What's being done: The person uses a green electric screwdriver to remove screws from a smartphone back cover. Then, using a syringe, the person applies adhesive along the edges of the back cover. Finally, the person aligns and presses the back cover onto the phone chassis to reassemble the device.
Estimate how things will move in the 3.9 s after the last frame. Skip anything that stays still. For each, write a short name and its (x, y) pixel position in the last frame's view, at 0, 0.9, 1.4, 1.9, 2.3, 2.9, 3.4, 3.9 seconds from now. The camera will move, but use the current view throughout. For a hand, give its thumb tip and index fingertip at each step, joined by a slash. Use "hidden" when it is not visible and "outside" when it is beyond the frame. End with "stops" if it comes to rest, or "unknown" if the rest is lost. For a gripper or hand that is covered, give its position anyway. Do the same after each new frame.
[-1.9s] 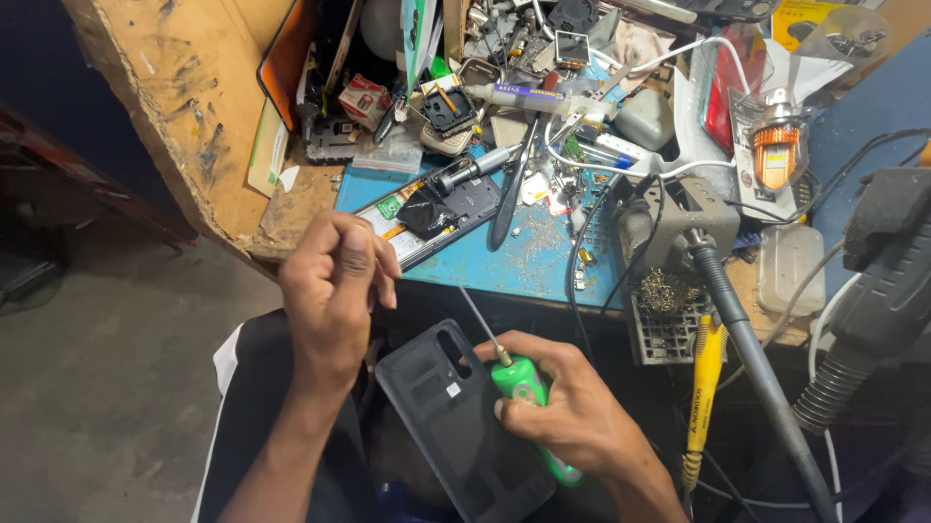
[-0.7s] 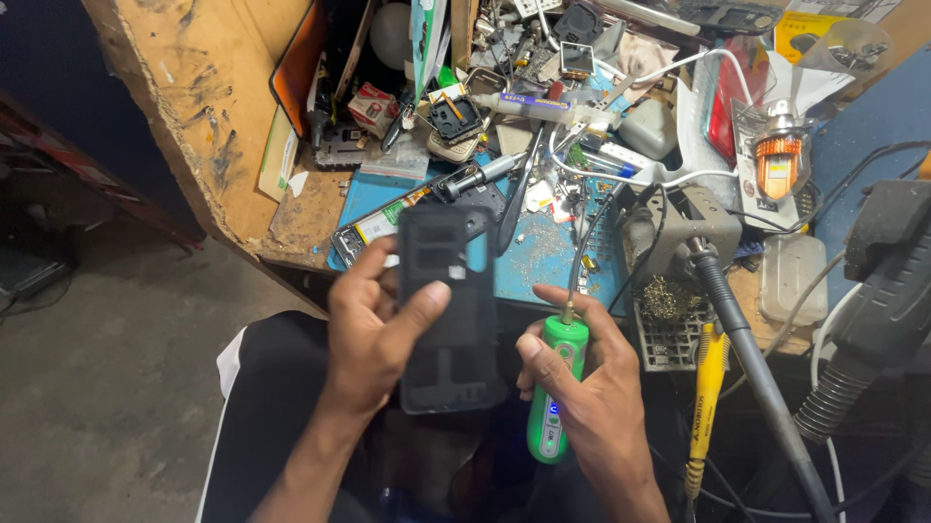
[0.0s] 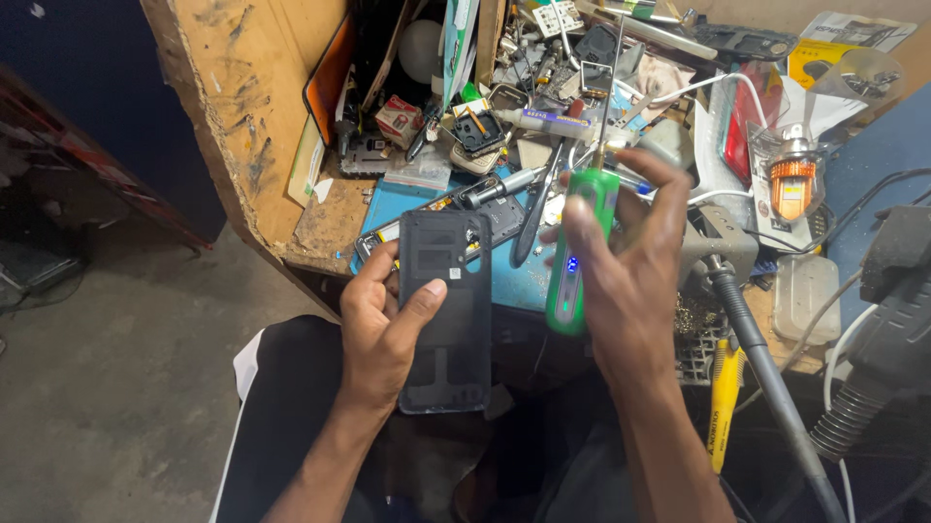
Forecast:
black phone back cover: (445, 312) (455, 317) (462, 317) (452, 309) (499, 312) (520, 309) (506, 330) (482, 328)
green electric screwdriver: (580, 250) (592, 52) (619, 106) (615, 99) stops
open smartphone chassis: (436, 227) (436, 227) (436, 227) (436, 227) (436, 227) (456, 234) (457, 254) (464, 233)
left hand: (440, 287)/(438, 242) (451, 291)/(452, 255) (458, 293)/(459, 249) (430, 263)/(446, 238) (461, 263)/(468, 245) (442, 278)/(403, 212) (447, 282)/(412, 235) (456, 277)/(440, 246)
right hand: (572, 210)/(620, 166) (594, 55)/(613, 32) (602, 103)/(583, 57) (570, 152)/(577, 137) (526, 272)/(535, 252) (544, 273)/(552, 256) (527, 286)/(535, 274) (513, 293)/(500, 279)

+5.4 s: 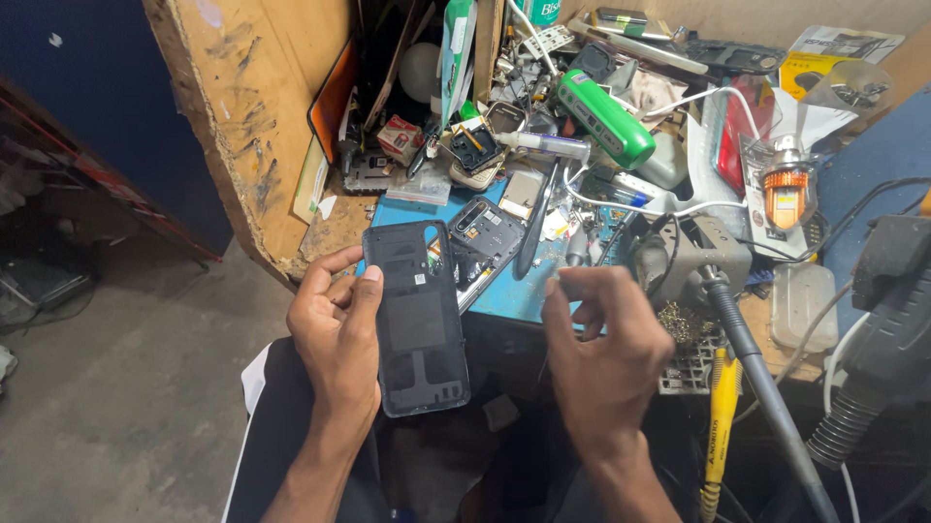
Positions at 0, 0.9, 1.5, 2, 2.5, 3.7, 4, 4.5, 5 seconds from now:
black phone back cover: (417, 318) (424, 324) (427, 328) (433, 325) (462, 344) (481, 374) stops
syringe with purple label: (557, 147) (557, 147) (555, 126) (557, 190) (568, 277) (582, 265) (588, 268) stops
silver precision screwdriver: (576, 247) (553, 241) stops
left hand: (377, 271)/(367, 251) (382, 271)/(375, 254) (387, 273)/(380, 255) (392, 274)/(380, 255) (427, 286)/(416, 238) (424, 294)/(483, 245) (437, 296)/(496, 247) (439, 296)/(497, 249) (431, 294)/(494, 245)
right hand: (552, 286)/(570, 279) (548, 241)/(554, 214) (556, 126)/(556, 109) (552, 207)/(590, 171) (530, 309)/(634, 207) (535, 268)/(688, 221) (544, 270)/(685, 225) stops

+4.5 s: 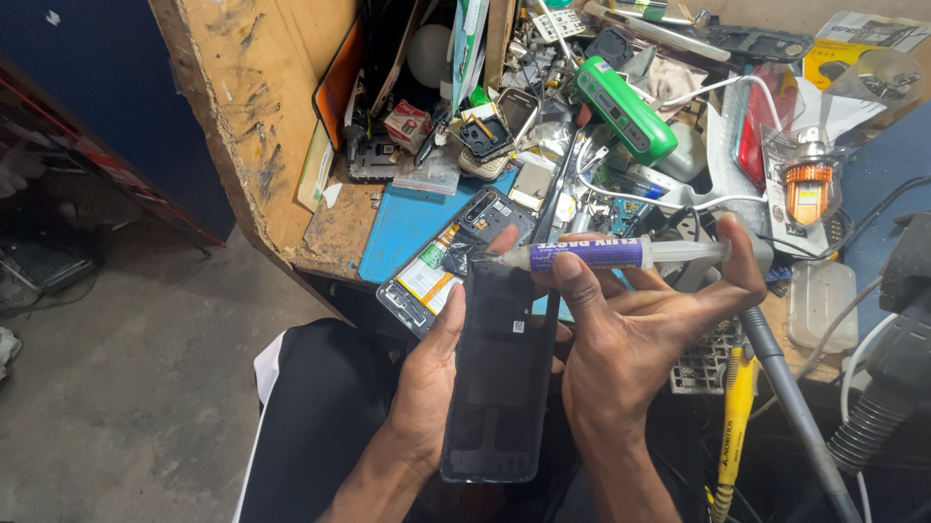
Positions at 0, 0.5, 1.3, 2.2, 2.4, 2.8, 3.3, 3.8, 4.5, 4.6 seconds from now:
black phone back cover: (498, 369) (496, 367) (489, 349) (470, 307) (471, 307) (469, 307) (448, 290) (429, 282) (474, 309) (481, 313)
syringe with purple label: (610, 254) (605, 258) (589, 265) (549, 274) (550, 267) (548, 268) (528, 293) (510, 312) (558, 291) (566, 285)
left hand: (451, 282)/(509, 235) (443, 279)/(507, 231) (439, 268)/(489, 218) (412, 229)/(462, 177) (415, 229)/(465, 180) (410, 230)/(460, 178) (381, 213)/(431, 159) (364, 208)/(404, 145) (409, 228)/(461, 171) (416, 232)/(470, 177)
right hand: (562, 255)/(709, 216) (558, 261)/(705, 220) (548, 269)/(696, 225) (506, 277)/(649, 227) (506, 270)/(649, 223) (503, 276)/(648, 224) (488, 300)/(622, 245) (475, 323)/(610, 261) (514, 296)/(659, 253) (524, 290)/(672, 249)

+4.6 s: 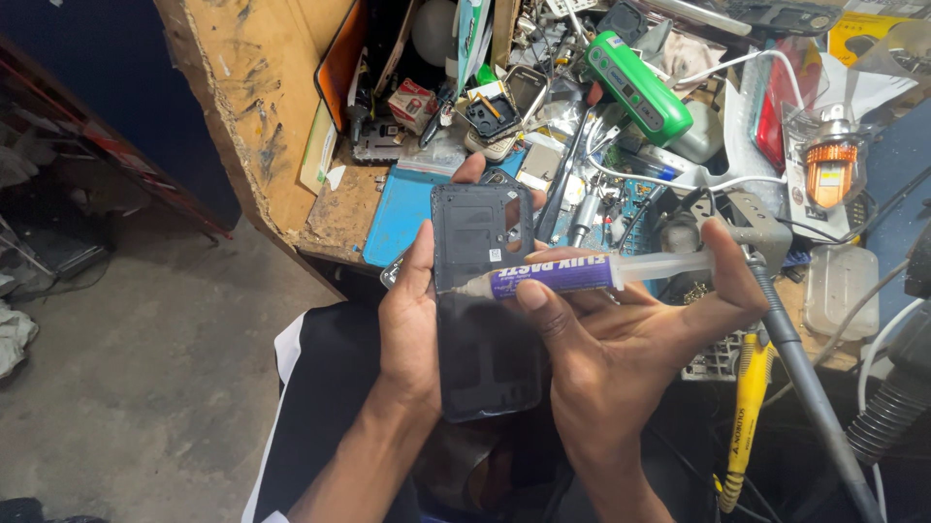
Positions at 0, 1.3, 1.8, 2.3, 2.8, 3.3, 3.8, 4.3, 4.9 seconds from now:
black phone back cover: (487, 302) (455, 242) (472, 248) (435, 233) (424, 229) (411, 226) (413, 229) (414, 229) (422, 226)
syringe with purple label: (576, 273) (547, 277) (568, 270) (542, 288) (536, 293) (528, 300) (552, 293) (569, 287) (588, 283)
left hand: (421, 218)/(477, 160) (386, 169)/(438, 114) (406, 177)/(464, 125) (362, 163)/(412, 103) (351, 165)/(397, 104) (331, 163)/(376, 106) (333, 164)/(378, 110) (332, 161)/(377, 109) (340, 165)/(385, 112)
right hand: (532, 279)/(691, 236) (505, 285)/(645, 226) (524, 274)/(665, 225) (504, 296)/(642, 239) (497, 304)/(630, 240) (494, 317)/(623, 245) (506, 306)/(636, 242) (520, 298)/(657, 240) (542, 292)/(693, 230)

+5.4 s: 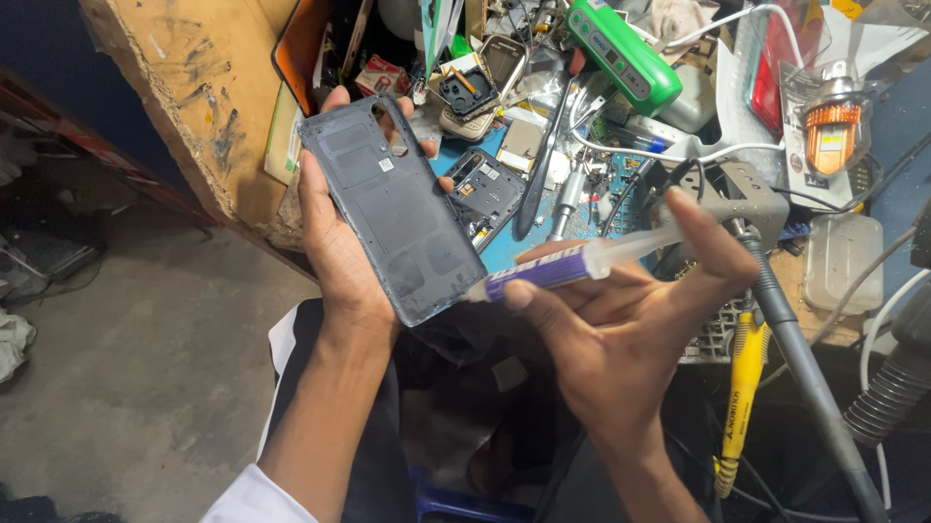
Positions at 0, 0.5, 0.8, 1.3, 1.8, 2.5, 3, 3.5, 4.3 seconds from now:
black phone back cover: (393, 209) (390, 211) (390, 211) (389, 214) (399, 222) (440, 247) (436, 248) (467, 272) (487, 306)
syringe with purple label: (563, 266) (564, 269) (577, 267) (593, 261) (600, 261) (617, 261) (613, 265) (629, 262) (659, 257)
left hand: (296, 152)/(343, 90) (294, 150)/(342, 89) (294, 151)/(341, 90) (292, 155)/(341, 93) (310, 154)/(362, 99) (359, 169)/(415, 125) (355, 170)/(416, 125) (397, 185)/(455, 148) (431, 213)/(494, 185)
right hand: (515, 279)/(665, 213) (516, 281)/(680, 206) (527, 280)/(686, 208) (550, 269)/(708, 211) (554, 268)/(713, 217) (573, 266)/(743, 225) (567, 275)/(734, 235) (587, 267)/(758, 229) (599, 246)/(792, 245)

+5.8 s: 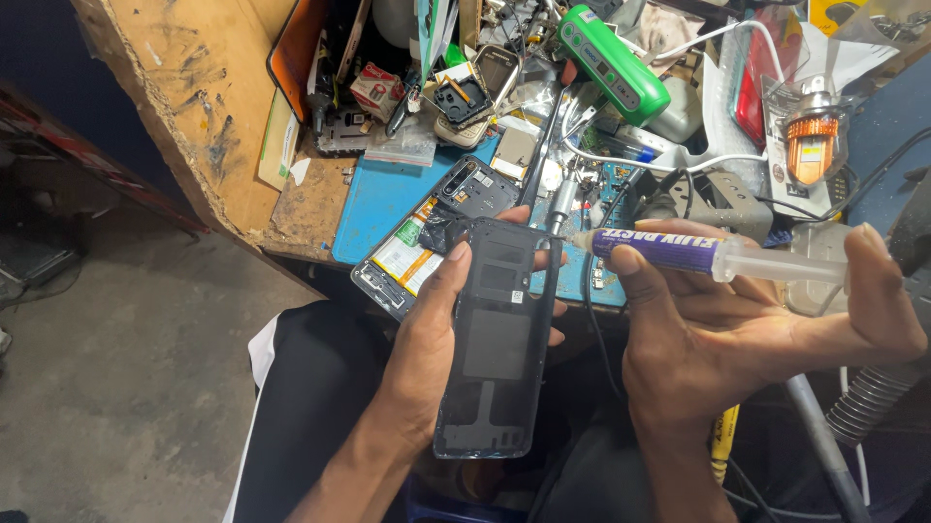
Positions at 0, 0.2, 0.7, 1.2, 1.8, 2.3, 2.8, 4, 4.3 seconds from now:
black phone back cover: (498, 338) (497, 338) (509, 349) (511, 355) (517, 360) (518, 361) (501, 354) (493, 347) (489, 344)
syringe with purple label: (689, 254) (686, 253) (677, 256) (669, 257) (669, 256) (668, 260) (634, 278) (698, 259) (701, 257)
left hand: (455, 243)/(523, 218) (455, 244)/(522, 218) (473, 254)/(533, 225) (483, 258)/(542, 233) (491, 263)/(567, 279) (485, 263)/(552, 242) (451, 252)/(538, 228) (443, 251)/(518, 222) (435, 248)/(509, 218)
right hand: (630, 252)/(816, 256) (627, 249)/(813, 251) (614, 246)/(801, 248) (606, 254)/(793, 256) (601, 257)/(801, 246) (596, 253)/(811, 254) (573, 277)/(760, 265) (628, 263)/(838, 273) (633, 259)/(837, 265)

